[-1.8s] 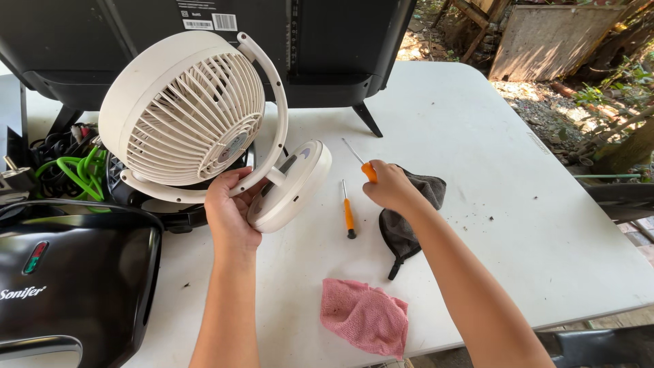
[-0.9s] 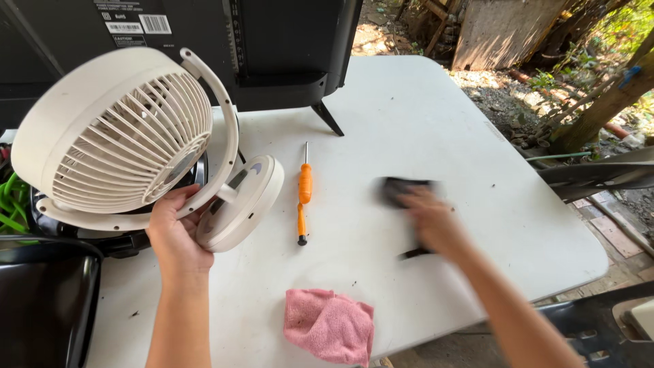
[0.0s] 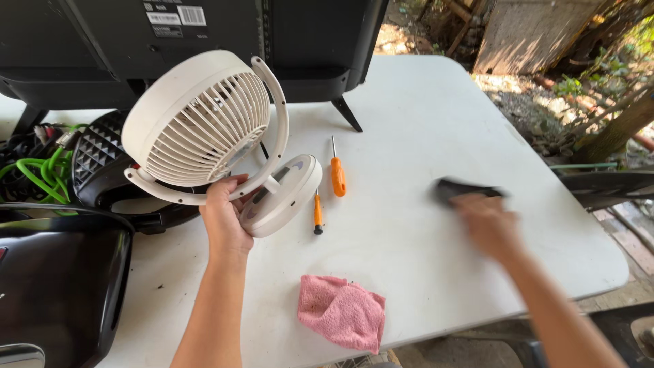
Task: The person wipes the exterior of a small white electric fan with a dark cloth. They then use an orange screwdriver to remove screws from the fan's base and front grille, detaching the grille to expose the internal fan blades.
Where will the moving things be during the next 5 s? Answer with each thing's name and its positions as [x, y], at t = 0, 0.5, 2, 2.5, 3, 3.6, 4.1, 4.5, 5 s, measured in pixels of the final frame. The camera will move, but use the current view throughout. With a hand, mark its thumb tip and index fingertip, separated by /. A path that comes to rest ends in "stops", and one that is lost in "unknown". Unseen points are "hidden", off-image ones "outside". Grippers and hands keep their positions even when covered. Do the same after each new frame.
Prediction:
small white desk fan: [215, 138] [224, 144] [184, 137] [196, 141] [208, 144] [231, 154] [248, 155] [252, 159] [255, 154]
small orange screwdriver with black cap: [318, 211] [318, 211] [318, 211] [316, 204] [314, 193] [319, 186] [324, 191] [324, 194] [325, 197]
dark grey cloth: [465, 194] [524, 197] stops
left hand: [229, 183]/[243, 177] [230, 183]/[244, 180] [207, 187]/[221, 180] [209, 185]/[224, 179] [218, 189]/[220, 173] [229, 196]/[227, 181] [235, 199]/[229, 184] [241, 200]/[232, 181] [237, 200]/[237, 192]
right hand: [462, 217]/[456, 201] [334, 192]/[334, 171] [327, 198]/[332, 178] [343, 188]/[336, 168] [327, 203]/[322, 180] [330, 201]/[326, 182] [326, 203]/[326, 186] [329, 201]/[326, 215] [321, 201]/[321, 187]

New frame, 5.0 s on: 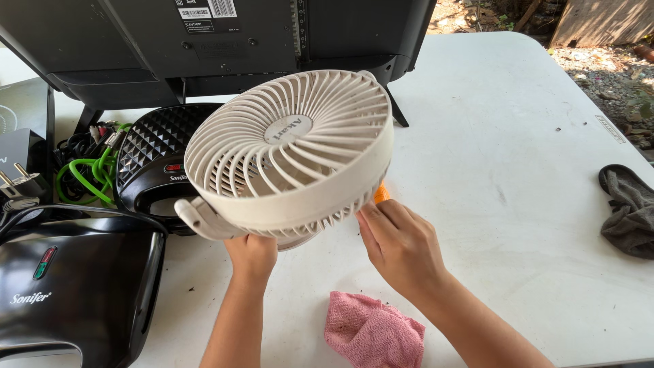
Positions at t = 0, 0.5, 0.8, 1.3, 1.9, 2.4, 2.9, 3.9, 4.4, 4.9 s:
small white desk fan: [288, 158] [228, 146] [221, 147] [229, 152] [256, 153] [266, 150] [267, 149] [272, 159] [266, 157] [281, 159]
large orange screwdriver: [381, 192] [381, 192] [381, 192] [404, 171] [366, 221] [354, 215] [355, 214] [353, 215] [355, 204] [356, 204]
small orange screwdriver with black cap: [363, 213] [363, 215] [338, 251] stops
left hand: [268, 207]/[269, 198] [225, 186]/[229, 177] [233, 197]/[237, 183] [238, 196]/[246, 184] [244, 203]/[250, 192] [242, 205]/[243, 192] [244, 202]/[235, 183] [249, 188]/[251, 202] [254, 191]/[263, 198] [269, 192]/[275, 200]
right hand: [359, 217]/[359, 202] [370, 219]/[367, 213] [339, 234]/[348, 219] [411, 194]/[411, 168] [374, 234]/[368, 208] [360, 226]/[354, 203] [356, 226]/[353, 203] [367, 224]/[356, 201] [365, 218]/[376, 197] [374, 228]/[397, 199]

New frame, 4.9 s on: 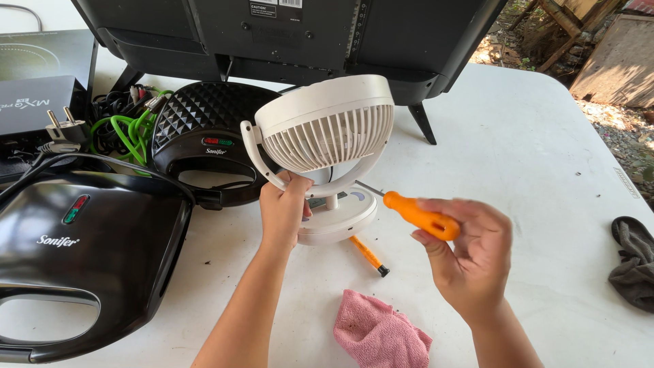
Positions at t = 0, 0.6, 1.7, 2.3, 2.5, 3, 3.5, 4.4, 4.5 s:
small white desk fan: [323, 151] [315, 142] [310, 139] stops
large orange screwdriver: [405, 206] [387, 180] [378, 192] [380, 188] [379, 187] [380, 183] [377, 189] [389, 185] [388, 186]
left hand: [306, 181]/[310, 190] [301, 177]/[304, 185] [292, 176]/[302, 181] stops
right hand: [417, 232]/[445, 208] [404, 198]/[404, 168] [394, 214]/[400, 190] [390, 218]/[393, 201] [396, 208]/[383, 191] [383, 191]/[401, 156] [415, 211]/[394, 203] [392, 203]/[406, 173] [399, 199]/[412, 169]

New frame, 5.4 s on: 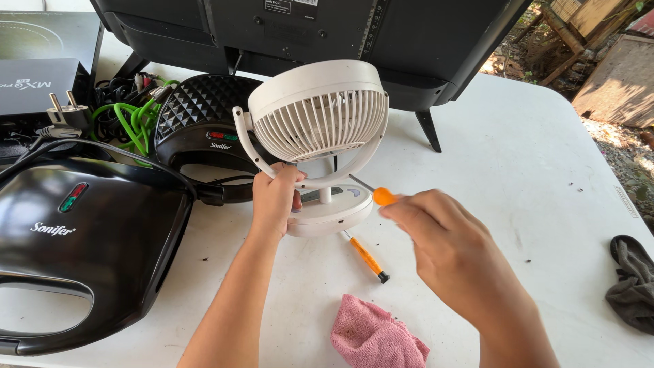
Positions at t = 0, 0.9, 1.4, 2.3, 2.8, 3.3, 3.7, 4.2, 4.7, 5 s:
small white desk fan: [317, 139] [333, 156] [339, 176] [351, 170] stops
large orange screwdriver: [383, 196] [393, 206] [394, 254] [413, 249] [414, 245] [406, 249] [413, 246] stops
small orange screwdriver with black cap: [365, 255] [365, 255] [365, 255] [380, 261] [373, 253] [365, 243] stops
left hand: [295, 174]/[302, 180] [307, 176]/[308, 183] [320, 193]/[313, 178] [364, 270]/[375, 257] [413, 234]/[413, 239] [410, 238]/[414, 240] [416, 238]/[422, 239] stops
right hand: [399, 227]/[392, 212] [392, 227]/[410, 207] [392, 288]/[405, 276] [416, 270]/[426, 261] [425, 271]/[448, 257] [412, 274]/[425, 257] [416, 264]/[434, 260] stops

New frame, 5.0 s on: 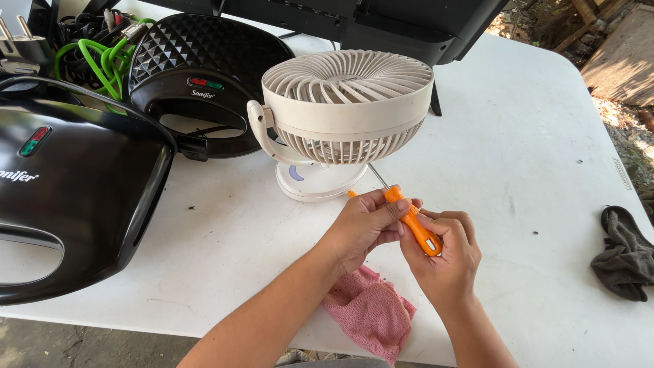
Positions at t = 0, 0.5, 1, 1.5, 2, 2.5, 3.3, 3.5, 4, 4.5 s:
large orange screwdriver: [403, 208] [403, 198] [411, 190] [414, 181] [414, 180] [415, 183] [389, 194] [389, 203] stops
small orange screwdriver with black cap: [352, 193] [352, 193] [352, 193] [389, 197] [306, 210] [250, 191] stops
left hand: [406, 200]/[411, 199] [405, 193]/[406, 204] [402, 204]/[406, 196] [387, 209]/[391, 201] [317, 245]/[324, 237] [344, 211]/[343, 197] [321, 167]/[310, 168] [384, 185]/[373, 197] [390, 189]/[385, 191] [388, 192]/[384, 190]
right hand: [403, 224]/[422, 221] [410, 221]/[413, 219] [430, 212]/[436, 200] [431, 204]/[437, 194] [428, 205]/[434, 193] [427, 207]/[432, 198] [407, 229]/[402, 231] [397, 239]/[392, 237] [394, 228]/[405, 211] [399, 224]/[408, 203]

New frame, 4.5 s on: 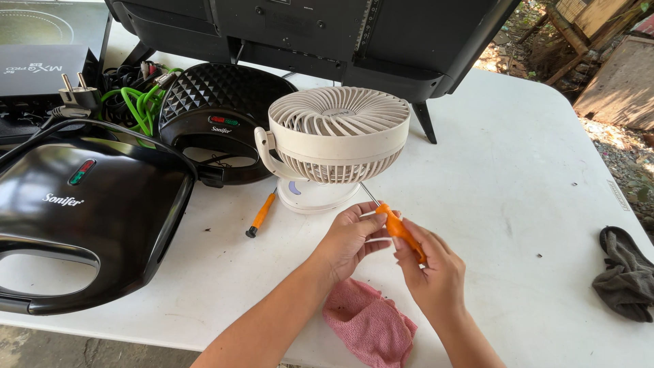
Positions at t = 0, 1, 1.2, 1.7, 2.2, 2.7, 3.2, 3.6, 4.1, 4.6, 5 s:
large orange screwdriver: [391, 221] [395, 218] [394, 218] [399, 224] [402, 229] [400, 234] [398, 235] stops
black power cord with plug: [80, 97] [80, 97] [80, 97] [80, 97] [80, 97] [80, 97] [80, 97] [80, 97] [80, 97] [75, 118] [66, 148]
left hand: [386, 212]/[384, 210] [379, 207]/[379, 204] [352, 187]/[360, 187] [353, 172]/[357, 174] [237, 218]/[236, 212] [243, 210]/[244, 208] [244, 210]/[245, 210] [241, 208]/[241, 213] [138, 148]/[140, 143] [78, 140]/[86, 123] [82, 166]/[86, 157]
right hand: [397, 241]/[405, 221] [401, 237]/[405, 218] [402, 238]/[405, 220] [410, 243]/[413, 229] [420, 246]/[424, 239] [414, 249]/[418, 242] [411, 249]/[414, 243] stops

